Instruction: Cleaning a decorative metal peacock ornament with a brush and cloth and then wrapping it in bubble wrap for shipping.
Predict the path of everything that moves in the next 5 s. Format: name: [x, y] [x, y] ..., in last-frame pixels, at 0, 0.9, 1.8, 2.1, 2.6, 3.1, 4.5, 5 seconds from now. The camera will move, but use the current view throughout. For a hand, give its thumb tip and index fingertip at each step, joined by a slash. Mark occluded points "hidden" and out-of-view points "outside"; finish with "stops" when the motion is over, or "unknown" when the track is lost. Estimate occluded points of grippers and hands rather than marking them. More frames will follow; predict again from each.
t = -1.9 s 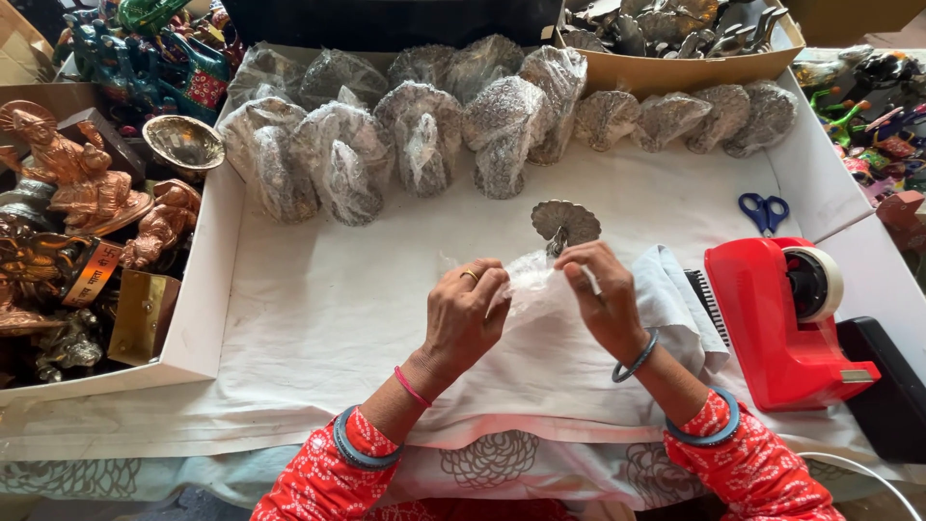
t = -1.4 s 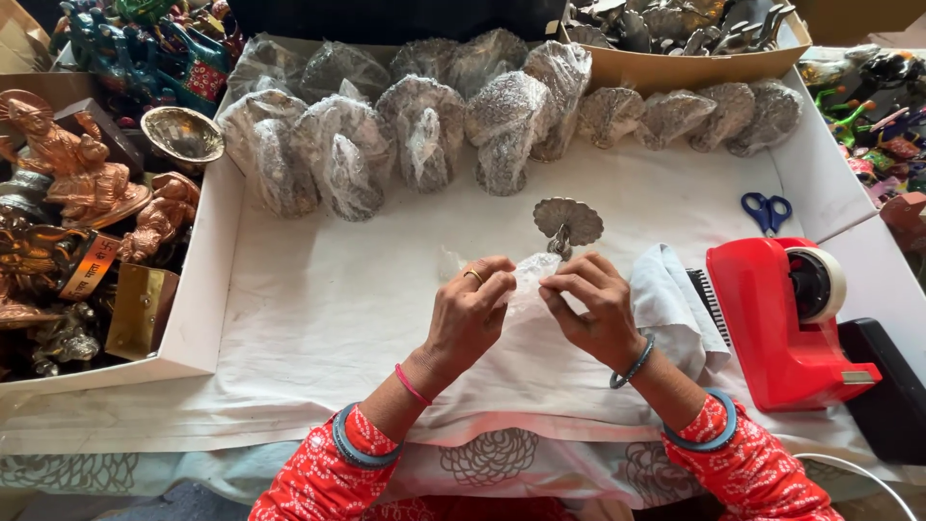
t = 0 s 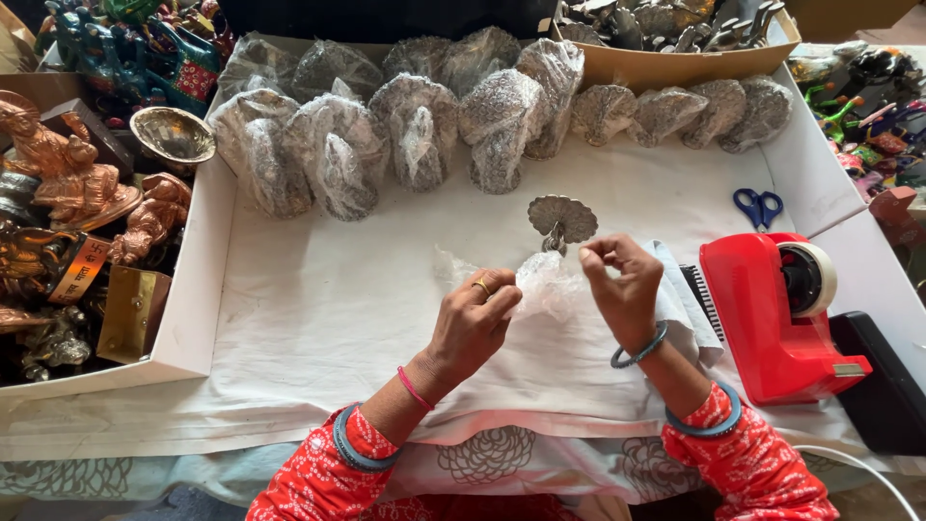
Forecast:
clear bubble wrap sheet: [544, 284] [526, 273] [528, 273] [528, 281] [533, 280] [533, 274] [514, 234] [539, 215]
left hand: [509, 302]/[513, 297] [519, 305]/[519, 306] [465, 281]/[470, 271] [486, 277]/[494, 253] [472, 277]/[485, 259] [515, 280]/[493, 221] [397, 215]/[400, 208] [395, 226]/[389, 223]
right hand: [587, 251]/[585, 255] [542, 290]/[549, 290] [627, 229]/[620, 236] [550, 282]/[575, 242] [579, 256]/[577, 238] [569, 253]/[566, 248] [637, 227]/[621, 215] [661, 225]/[653, 225]

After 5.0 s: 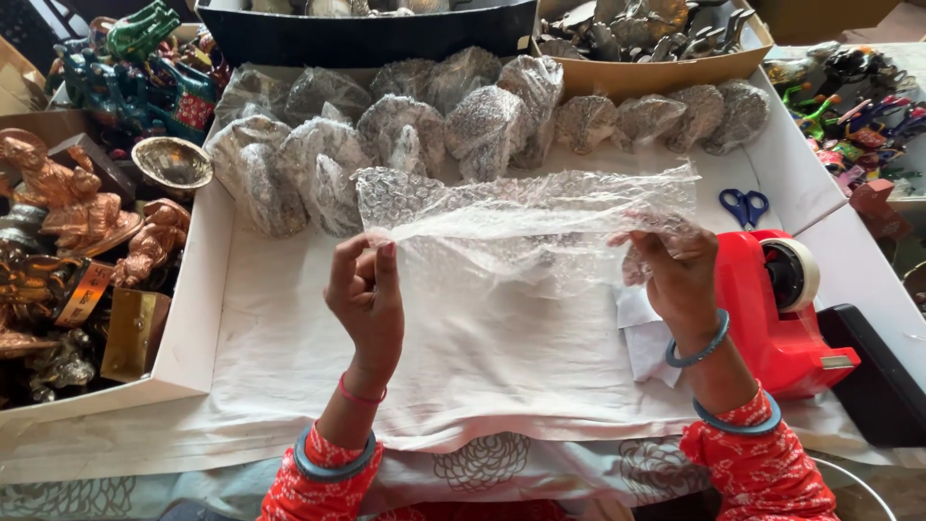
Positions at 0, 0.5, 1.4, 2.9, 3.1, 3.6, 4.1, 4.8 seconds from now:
clear bubble wrap sheet: [524, 229] [517, 183] [511, 228] [509, 252] [521, 263] [527, 251] [547, 255] [546, 250]
left hand: [387, 246]/[381, 244] [406, 238]/[449, 235] [438, 269]/[443, 231] [515, 303]/[494, 256] [509, 293]/[470, 241] [510, 280]/[461, 227] [477, 257]/[485, 203] [588, 274]/[582, 209]
right hand: [644, 233]/[636, 233] [678, 246]/[650, 221] [598, 246]/[603, 216] [564, 279]/[585, 229] [607, 241]/[608, 226] [602, 262]/[596, 238] [642, 243]/[651, 245] [587, 298]/[605, 298]

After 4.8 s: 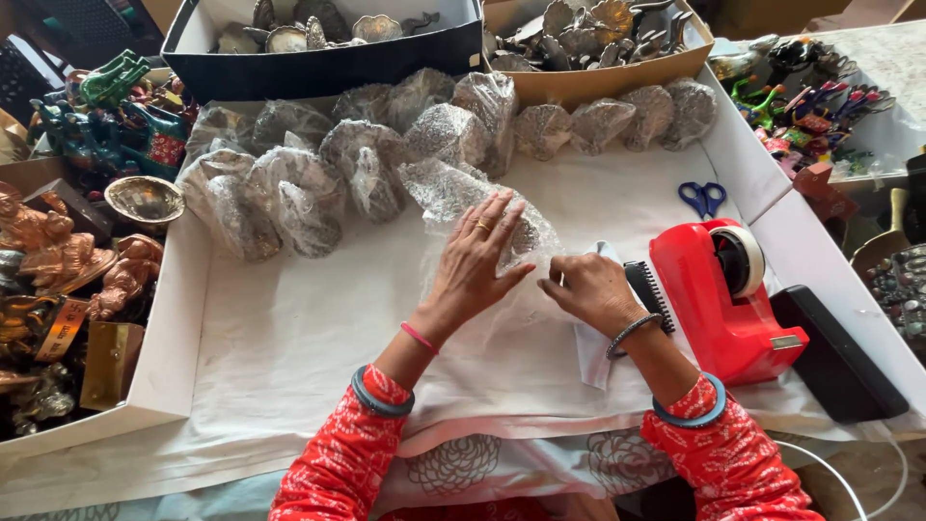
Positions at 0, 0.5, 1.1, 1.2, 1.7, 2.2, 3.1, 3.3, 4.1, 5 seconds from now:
metal peacock ornament: [518, 236] [510, 237] [503, 242] [499, 240] [506, 240] [511, 243] [491, 218] [481, 210] [513, 229] [539, 223]
clear bubble wrap sheet: [495, 243] [489, 237] [502, 261] [500, 261] [502, 264] [507, 266] [510, 227] [500, 218] [513, 240] [534, 239]
left hand: [533, 262]/[519, 200] [507, 265]/[498, 188] [490, 259]/[486, 231] [492, 256]/[487, 228] [493, 255]/[481, 197] [496, 259]/[493, 245] [481, 232]/[484, 224] [467, 224]/[470, 211] [496, 240]/[502, 224] [511, 237]/[507, 234]
right hand: [541, 287]/[559, 285] [523, 256]/[527, 235] [530, 255]/[539, 244] [530, 256]/[534, 220] [511, 297]/[514, 288] [521, 282]/[527, 268] [516, 291]/[499, 275] [498, 292]/[482, 274] [498, 288]/[557, 192] [532, 254]/[533, 232]

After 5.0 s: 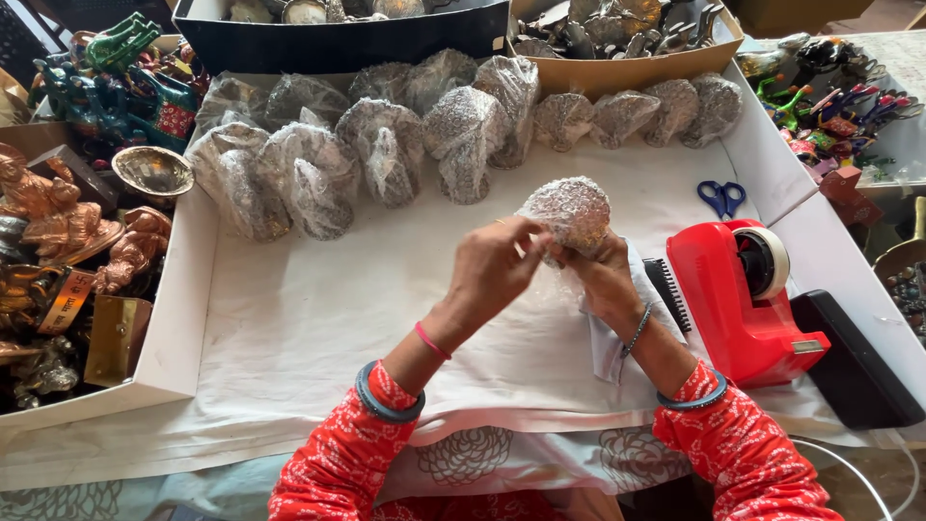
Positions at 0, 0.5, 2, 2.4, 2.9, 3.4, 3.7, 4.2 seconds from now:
metal peacock ornament: [566, 219] [566, 217] [557, 244] [542, 237] [495, 229] [517, 244] [509, 246] [495, 243]
clear bubble wrap sheet: [563, 234] [560, 236] [557, 247] [542, 240] [512, 250] [519, 272] [516, 265] [504, 257]
left hand: [542, 231]/[537, 228] [521, 221]/[502, 229] [541, 248]/[530, 213] [576, 283]/[544, 249] [480, 250]/[494, 242] [507, 257]/[522, 255] [519, 264]/[520, 253] [498, 247]/[510, 244]
right hand: [558, 250]/[560, 227] [563, 248]/[562, 224] [551, 263]/[557, 248] [545, 272]/[558, 265] [577, 231]/[581, 205] [534, 275]/[548, 256] [537, 272]/[544, 251] [560, 277]/[540, 228]

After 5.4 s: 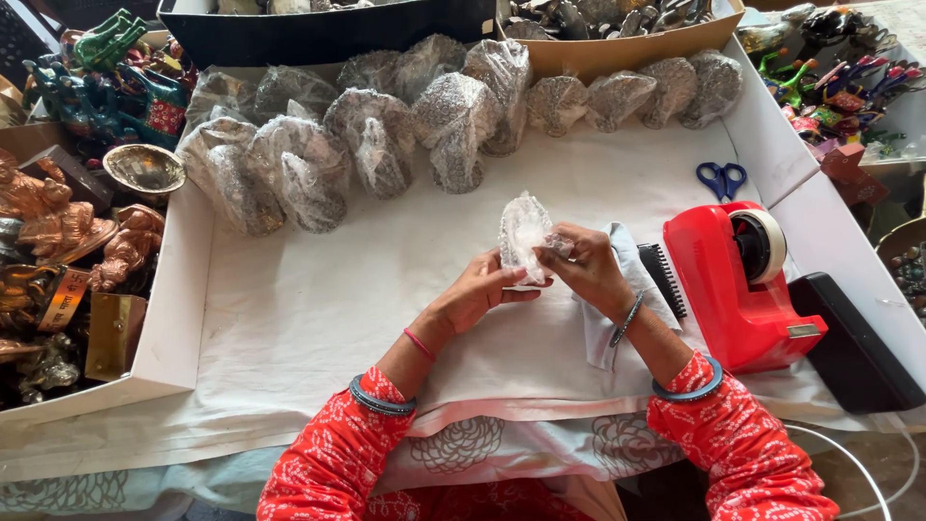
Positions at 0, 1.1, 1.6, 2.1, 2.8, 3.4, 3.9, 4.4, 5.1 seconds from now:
right hand: [538, 249]/[543, 253] [538, 251]/[539, 247] [510, 278]/[538, 218] [545, 229]/[564, 216] [517, 277]/[537, 199] [525, 255]/[541, 208] [526, 267]/[517, 237] [532, 254]/[538, 237] [542, 247]/[542, 231]

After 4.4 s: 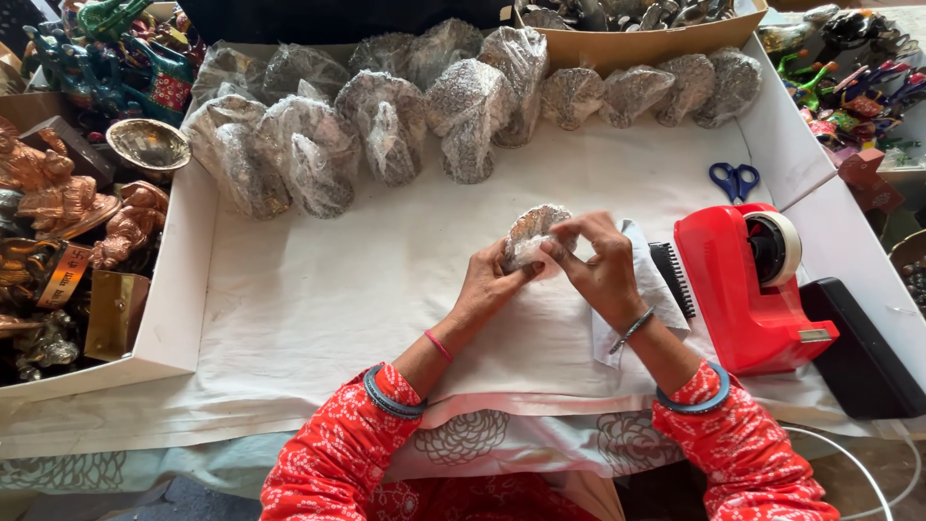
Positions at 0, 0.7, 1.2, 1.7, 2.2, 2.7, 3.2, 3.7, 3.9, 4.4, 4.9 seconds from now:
metal peacock ornament: [538, 240] [538, 245] [527, 236] [533, 238] [540, 238] [535, 237] [536, 239] [539, 245] [551, 254] [541, 249] [536, 238]
left hand: [541, 262]/[535, 246] [536, 257]/[532, 244] [514, 238]/[523, 227] [525, 249]/[527, 226] [530, 252]/[534, 230] [515, 246]/[527, 237] [527, 252]/[534, 243] [528, 253]/[534, 242] [542, 264]/[550, 250] [533, 259]/[536, 253] [525, 249]/[530, 242]
right hand: [543, 248]/[550, 231] [553, 241]/[552, 225] [531, 273]/[547, 197] [539, 265]/[550, 213] [544, 258]/[557, 208] [537, 256]/[562, 187] [543, 252]/[547, 239] [548, 248]/[555, 201] [545, 242]/[565, 220] [587, 218]/[568, 204] [539, 260]/[556, 206]

